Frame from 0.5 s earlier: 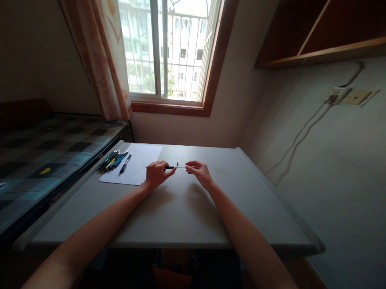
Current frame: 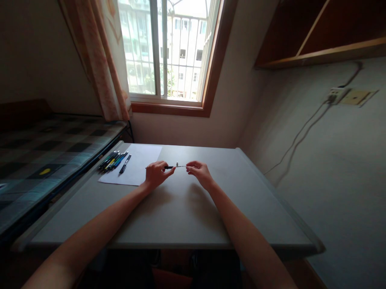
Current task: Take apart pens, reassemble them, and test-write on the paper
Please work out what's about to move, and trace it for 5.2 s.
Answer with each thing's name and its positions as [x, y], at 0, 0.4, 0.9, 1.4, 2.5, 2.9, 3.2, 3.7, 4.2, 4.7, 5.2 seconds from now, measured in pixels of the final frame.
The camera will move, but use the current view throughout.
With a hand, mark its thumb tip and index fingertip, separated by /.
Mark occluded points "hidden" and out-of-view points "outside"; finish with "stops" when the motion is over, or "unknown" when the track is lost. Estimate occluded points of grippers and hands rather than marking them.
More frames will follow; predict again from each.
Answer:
small pen spring: [185, 166] [187, 166] [187, 174] [186, 175] [182, 167] [180, 165] stops
right hand: [187, 167]/[187, 166] [189, 166]/[188, 164] [189, 173]/[186, 173] [189, 176]/[187, 176] [183, 163]/[181, 164] [182, 164]/[181, 165] [182, 165]/[179, 157] [181, 166]/[178, 157] [181, 165]/[179, 158] [181, 165]/[179, 159] [183, 165]/[180, 156]

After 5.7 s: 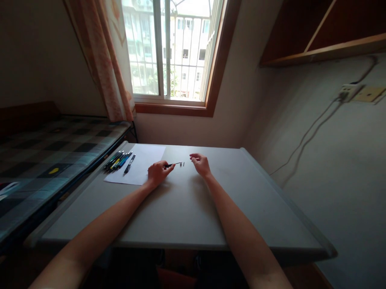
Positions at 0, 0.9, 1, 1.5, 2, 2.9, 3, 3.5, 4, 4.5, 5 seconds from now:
thin ink refill: [179, 163] [178, 163] [179, 163] [181, 164] [182, 162] [190, 158] stops
right hand: [193, 158]/[189, 156] [204, 155]/[200, 155] [201, 156]/[197, 156] [183, 164]/[183, 165] [187, 161]/[187, 162] [197, 157]/[197, 155] [198, 156]/[198, 155] [193, 160]/[192, 159] [197, 155]/[198, 146] [194, 157]/[199, 144] [189, 164]/[191, 152]

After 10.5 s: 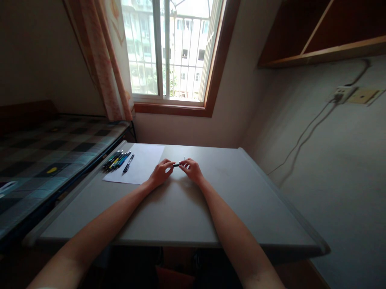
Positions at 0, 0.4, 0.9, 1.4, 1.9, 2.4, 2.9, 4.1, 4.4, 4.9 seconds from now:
black pen grip sleeve: [176, 165] [178, 164] [181, 162] [190, 161] stops
right hand: [180, 166]/[180, 165] [181, 165]/[181, 164] [184, 162]/[184, 160] [191, 158]/[190, 156] [192, 160]/[191, 158] [192, 163]/[189, 161] [191, 165]/[186, 160] stops

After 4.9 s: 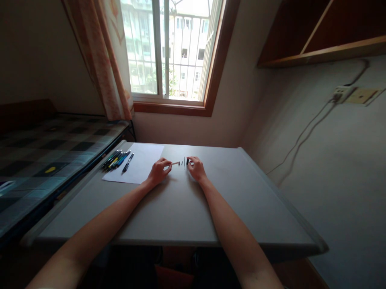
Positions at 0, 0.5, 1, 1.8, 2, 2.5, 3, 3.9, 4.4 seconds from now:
beige pen barrel with black end: [168, 166] [167, 165] [172, 164] [169, 159] [169, 159] [169, 158] [164, 158] [168, 155] [167, 154]
left hand: [171, 166]/[173, 165] [171, 164]/[173, 163] [174, 167]/[176, 165] [163, 156]/[157, 154] [162, 156]/[155, 155] [162, 156]/[154, 155] [160, 154]/[153, 150] [172, 163]/[170, 156] [173, 163]/[170, 157]
right hand: [189, 163]/[186, 158] [191, 156]/[188, 154] [183, 158]/[182, 159] [180, 161]/[181, 161] [180, 161]/[182, 162] [180, 160]/[182, 161] [174, 165]/[174, 167] [172, 168]/[171, 169] [171, 168]/[172, 170]

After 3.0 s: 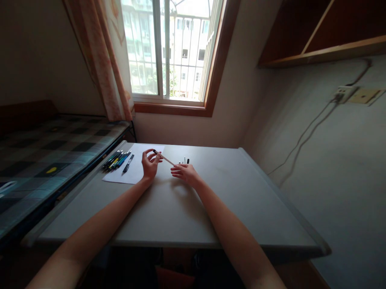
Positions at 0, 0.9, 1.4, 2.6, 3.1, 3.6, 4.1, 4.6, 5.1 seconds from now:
beige pen barrel with black end: [165, 158] [169, 156] [168, 155] [158, 153] stops
left hand: [160, 155]/[153, 151] [172, 163]/[171, 157] [173, 164]/[170, 157] [164, 157]/[162, 156] stops
right hand: [175, 166]/[174, 167] [172, 169]/[171, 169] [172, 169]/[172, 171] [199, 158]/[198, 159] [197, 166]/[197, 166] [196, 164]/[195, 165] [195, 163]/[192, 163] stops

